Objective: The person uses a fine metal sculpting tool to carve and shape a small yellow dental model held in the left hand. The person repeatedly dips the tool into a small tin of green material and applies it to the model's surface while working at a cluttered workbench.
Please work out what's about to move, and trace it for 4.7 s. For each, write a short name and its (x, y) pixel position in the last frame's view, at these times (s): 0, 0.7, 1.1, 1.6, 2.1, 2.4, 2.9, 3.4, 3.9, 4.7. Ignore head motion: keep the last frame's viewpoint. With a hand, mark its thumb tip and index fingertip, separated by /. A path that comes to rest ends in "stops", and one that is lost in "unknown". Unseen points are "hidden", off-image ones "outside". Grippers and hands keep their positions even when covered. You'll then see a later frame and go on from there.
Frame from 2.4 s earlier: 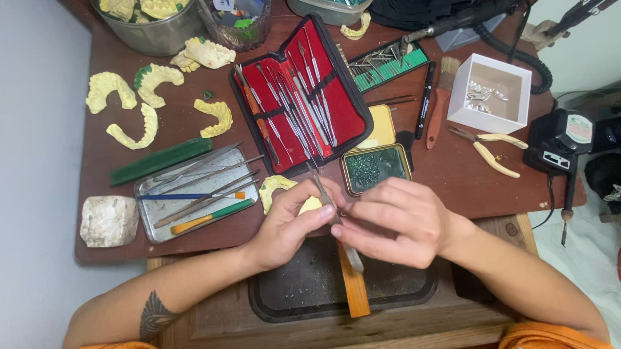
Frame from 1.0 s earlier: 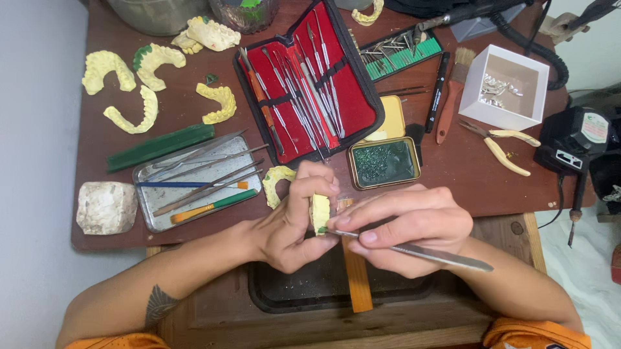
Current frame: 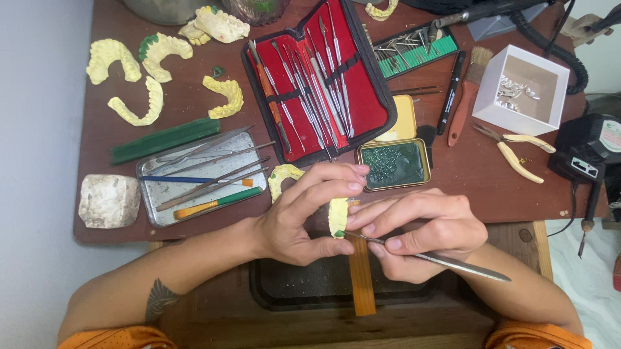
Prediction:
slim metal sculpting tool: (428, 256) (427, 257) (424, 262) (416, 265) (424, 260) (429, 251) (434, 257) (435, 257) (433, 266) (427, 270)

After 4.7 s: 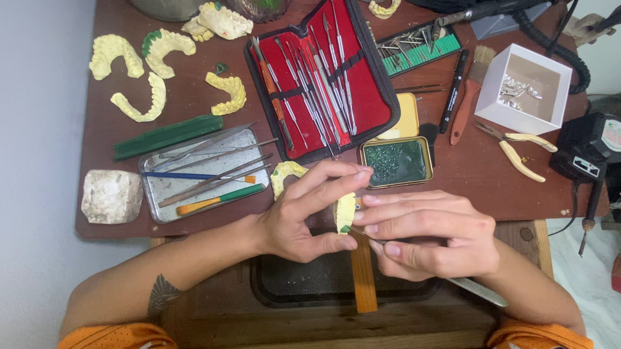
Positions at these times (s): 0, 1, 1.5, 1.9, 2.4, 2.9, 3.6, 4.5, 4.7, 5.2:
yellow dental model with one green wax tooth: (344, 210) (346, 192) (345, 193) (350, 184) (336, 166) (344, 161) (340, 175) (340, 231) (340, 235) (343, 240)
slim metal sculpting tool: (430, 267) (440, 266) (434, 264) (445, 250) (439, 235) (435, 220) (451, 214) (463, 270) stops
left hand: (353, 244)/(361, 177) (329, 212)/(352, 179) (325, 209)/(370, 164) (341, 219)/(357, 163) (352, 205)/(345, 134) (334, 175)/(342, 144) (330, 191)/(344, 140) (343, 275)/(329, 221) (345, 280)/(329, 230) (349, 279)/(341, 240)
right hand: (368, 244)/(385, 249) (384, 240)/(409, 249) (372, 238)/(393, 239) (383, 225)/(404, 226) (373, 205)/(393, 213) (370, 193)/(387, 202) (390, 205)/(408, 200) (387, 247)/(414, 250) (385, 249)/(414, 256) (382, 247)/(410, 254)

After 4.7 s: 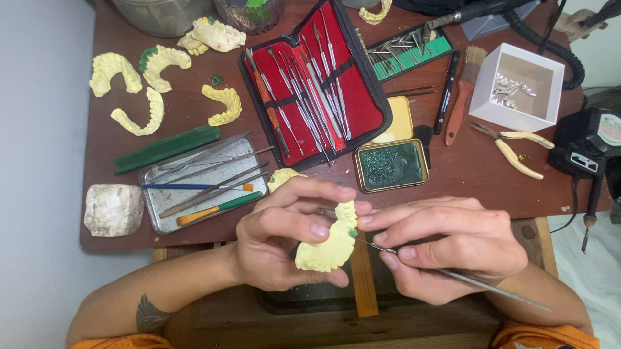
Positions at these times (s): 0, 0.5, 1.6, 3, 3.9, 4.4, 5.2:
left hand: (339, 286)/(319, 238) (344, 285)/(333, 247) (339, 292)/(319, 233) (345, 257)/(352, 185) (342, 253)/(355, 187) (344, 255)/(358, 186) (354, 261)/(350, 187)

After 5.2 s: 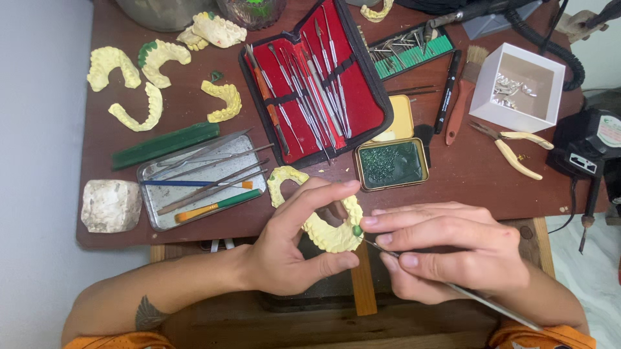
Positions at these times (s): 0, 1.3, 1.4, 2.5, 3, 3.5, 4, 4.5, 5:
yellow dental model with one green wax tooth: (337, 231) (332, 244) (332, 243) (327, 248) (328, 247) (329, 248) (329, 248) (329, 245) (332, 232)
slim metal sculpting tool: (452, 285) (455, 275) (455, 275) (439, 269) (436, 260) (442, 258) (443, 274) (443, 273) (455, 266)
left hand: (354, 260)/(351, 185) (353, 247)/(340, 213) (354, 247)/(343, 219) (349, 261)/(324, 242) (349, 258)/(326, 242) (349, 256)/(327, 242) (347, 255)/(327, 243) (347, 254)/(326, 240) (343, 254)/(307, 196)
right hand: (382, 256)/(400, 263) (374, 249)/(397, 256) (374, 248)/(399, 257) (372, 250)/(398, 258) (376, 249)/(401, 252) (382, 249)/(405, 249) (375, 254)/(398, 259) (376, 253)/(397, 258) (393, 257)/(417, 255)

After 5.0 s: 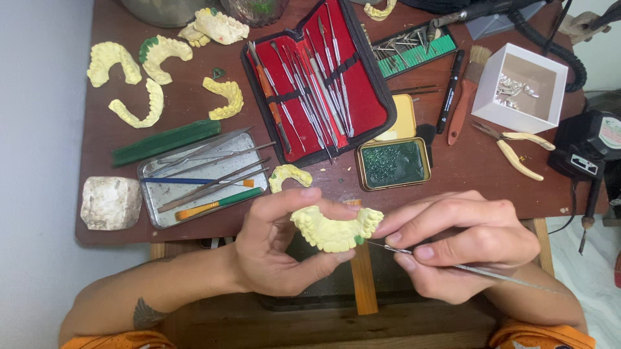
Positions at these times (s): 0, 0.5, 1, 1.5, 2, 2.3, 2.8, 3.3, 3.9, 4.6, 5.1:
yellow dental model with one green wax tooth: (336, 231) (338, 236) (338, 237) (337, 237) (333, 234) (331, 226) (340, 218) (343, 219) stops
slim metal sculpting tool: (460, 267) (464, 275) (464, 281) (463, 279) (450, 283) (447, 281) (454, 269) (453, 277) (450, 278) (450, 277) (447, 287)
left hand: (346, 254)/(312, 194) (351, 257)/(312, 196) (354, 253)/(318, 202) (354, 256)/(315, 204) (348, 258)/(310, 201) (345, 249)/(307, 188) (349, 252)/(348, 211) (352, 256)/(345, 225) stops
right hand: (397, 257)/(422, 255) (391, 256)/(418, 263) (389, 257)/(413, 260) (389, 260)/(412, 263) (388, 253)/(403, 261) (386, 253)/(400, 260) (390, 256)/(417, 256) (384, 256)/(415, 262) (381, 251)/(407, 265) (384, 244)/(410, 258) (384, 254)/(407, 263)

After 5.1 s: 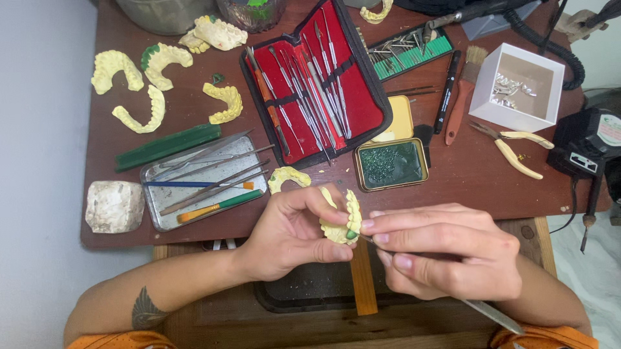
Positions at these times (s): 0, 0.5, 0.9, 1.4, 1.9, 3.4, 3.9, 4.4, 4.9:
slim metal sculpting tool: (441, 285) (448, 275) (448, 281) (450, 280) (449, 278) (458, 272) (462, 278) (463, 285) (465, 286)

